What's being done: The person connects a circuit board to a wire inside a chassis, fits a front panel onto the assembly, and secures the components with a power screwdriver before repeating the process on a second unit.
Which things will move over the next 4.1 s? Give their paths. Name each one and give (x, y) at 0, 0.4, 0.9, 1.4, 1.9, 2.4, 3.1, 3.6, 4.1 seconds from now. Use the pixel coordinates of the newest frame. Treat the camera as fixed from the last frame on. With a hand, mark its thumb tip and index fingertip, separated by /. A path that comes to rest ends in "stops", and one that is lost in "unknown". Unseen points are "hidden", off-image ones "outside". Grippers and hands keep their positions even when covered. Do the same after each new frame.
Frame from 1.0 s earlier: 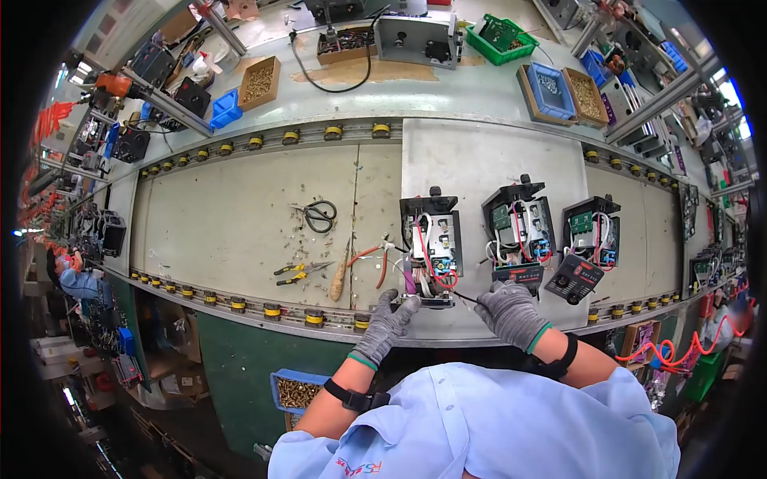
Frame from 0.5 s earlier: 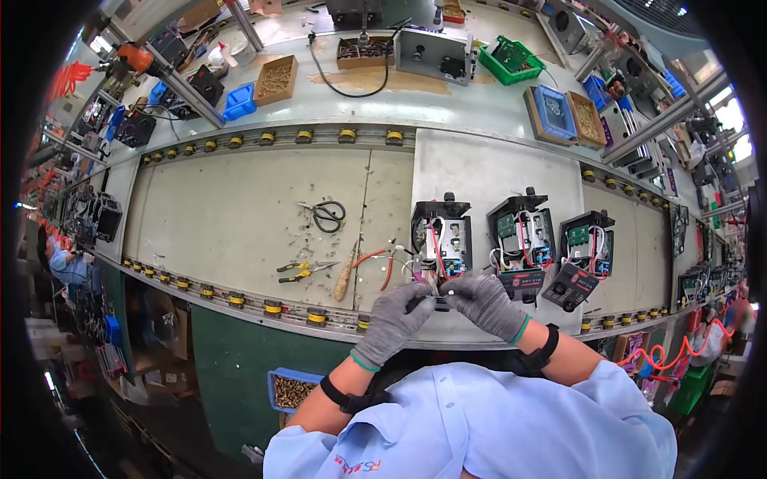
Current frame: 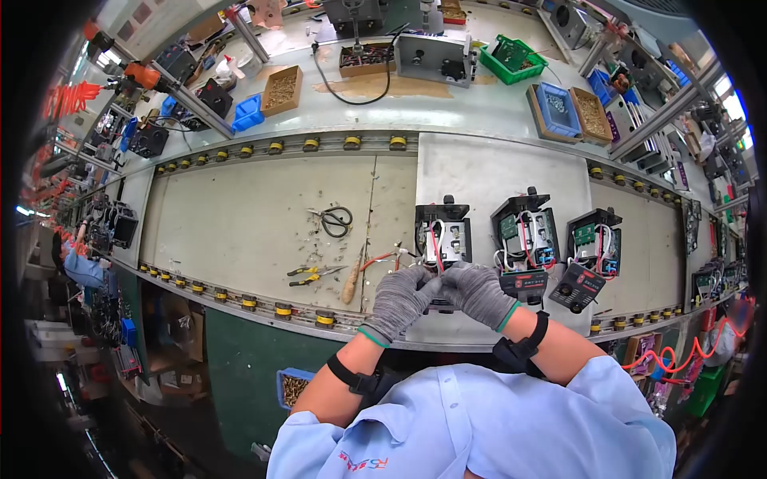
thin wire with white connector: (436, 275) (426, 273) hidden hidden hidden hidden hidden (469, 302) (470, 298)
left hand: (440, 283)/(431, 287) (427, 280)/(426, 282) (422, 296)/(416, 302) (424, 313)/(409, 303) (424, 311)/(408, 303) (424, 310)/(410, 302) (425, 312)/(408, 303) (423, 310)/(406, 299) (422, 307)/(409, 299)
right hand: (441, 292)/(444, 284) (437, 285)/(439, 278) (432, 278)/(426, 273) (421, 300)/(401, 282) (423, 293)/(404, 279) (418, 297)/(407, 288) (422, 295)/(412, 288) (478, 315)/(477, 306) (476, 307)/(474, 314)

